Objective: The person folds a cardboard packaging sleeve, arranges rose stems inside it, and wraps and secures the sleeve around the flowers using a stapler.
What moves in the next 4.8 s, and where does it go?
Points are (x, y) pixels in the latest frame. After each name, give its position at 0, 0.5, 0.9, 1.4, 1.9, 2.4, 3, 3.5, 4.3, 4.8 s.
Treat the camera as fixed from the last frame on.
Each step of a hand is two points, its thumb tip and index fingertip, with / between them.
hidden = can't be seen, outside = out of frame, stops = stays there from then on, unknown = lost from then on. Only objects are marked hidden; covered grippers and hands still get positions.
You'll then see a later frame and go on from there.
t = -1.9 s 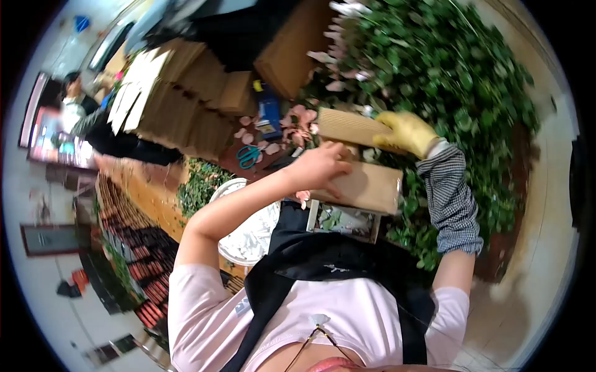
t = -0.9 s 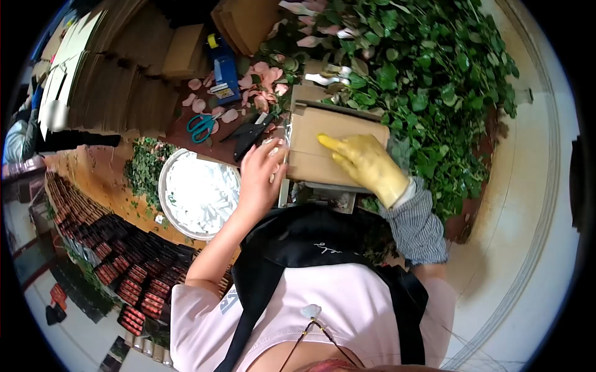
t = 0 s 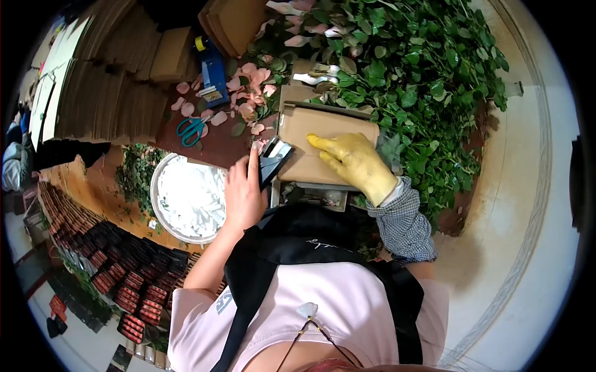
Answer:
brown cardboard sleeve with roses: (327, 146) (326, 147) (311, 149) (307, 148) (311, 147) (315, 143) (318, 146) (321, 149) (331, 148) (331, 145)
black plier stapler: (271, 161) (262, 169) (259, 191) (258, 182) (241, 139) (253, 126) (248, 126) (255, 136) (389, 196) (378, 184)
left hand: (258, 186)/(252, 147) (266, 188)/(265, 168) (240, 191)/(254, 169) (245, 176)/(244, 172) (249, 145)/(257, 154) (262, 118)/(268, 134) (263, 110)/(265, 125) (264, 138)/(269, 144) (338, 167)/(347, 150) (338, 167)/(346, 159)
right hand: (326, 154)/(313, 139) (326, 154)/(315, 140) (321, 151)/(315, 140) (322, 150)/(316, 138) (320, 150)/(313, 137) (316, 145)/(310, 135) (319, 153)/(314, 142) (323, 156)/(316, 140) (380, 212)/(390, 215) (372, 212)/(377, 202)

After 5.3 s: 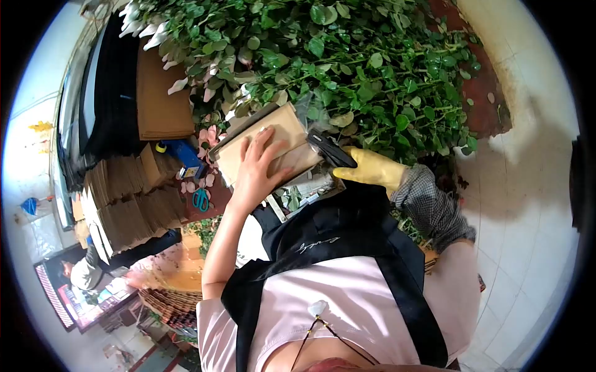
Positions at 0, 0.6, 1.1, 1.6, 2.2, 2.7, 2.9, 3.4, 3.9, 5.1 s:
black plier stapler: (331, 151) (404, 157) (219, 213) (224, 186) stops
strip of clear tape: hidden hidden hidden hidden hidden hidden hidden (203, 204) (196, 195) (330, 158)
left hand: (286, 168)/(285, 144) (303, 138)/(299, 129) (226, 218)/(210, 212) (224, 197)/(203, 194) (219, 209)/(211, 204) (214, 209)/(210, 204) (209, 209)/(206, 204) (183, 179)/(192, 176) (193, 170)/(199, 173) (319, 158)/(311, 131)
right hand: (335, 174)/(340, 163) (389, 180)/(385, 152) (215, 234)/(196, 214) (160, 176)/(167, 179) (185, 173)/(201, 183) (217, 168)/(238, 158) (148, 165)/(156, 151) (217, 226)/(222, 229) (198, 219)/(205, 222) (352, 175)/(348, 184)

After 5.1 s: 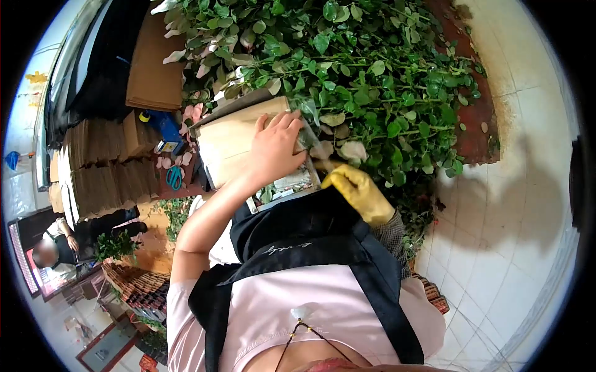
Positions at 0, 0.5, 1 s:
brown cardboard sleeve with roses: (248, 144) (257, 136) (272, 120)
left hand: (302, 152)/(299, 124) (227, 149)/(219, 131) (217, 160)/(216, 172)
right hand: (333, 176)/(327, 185) (322, 139)/(320, 138) (325, 145)/(326, 137)

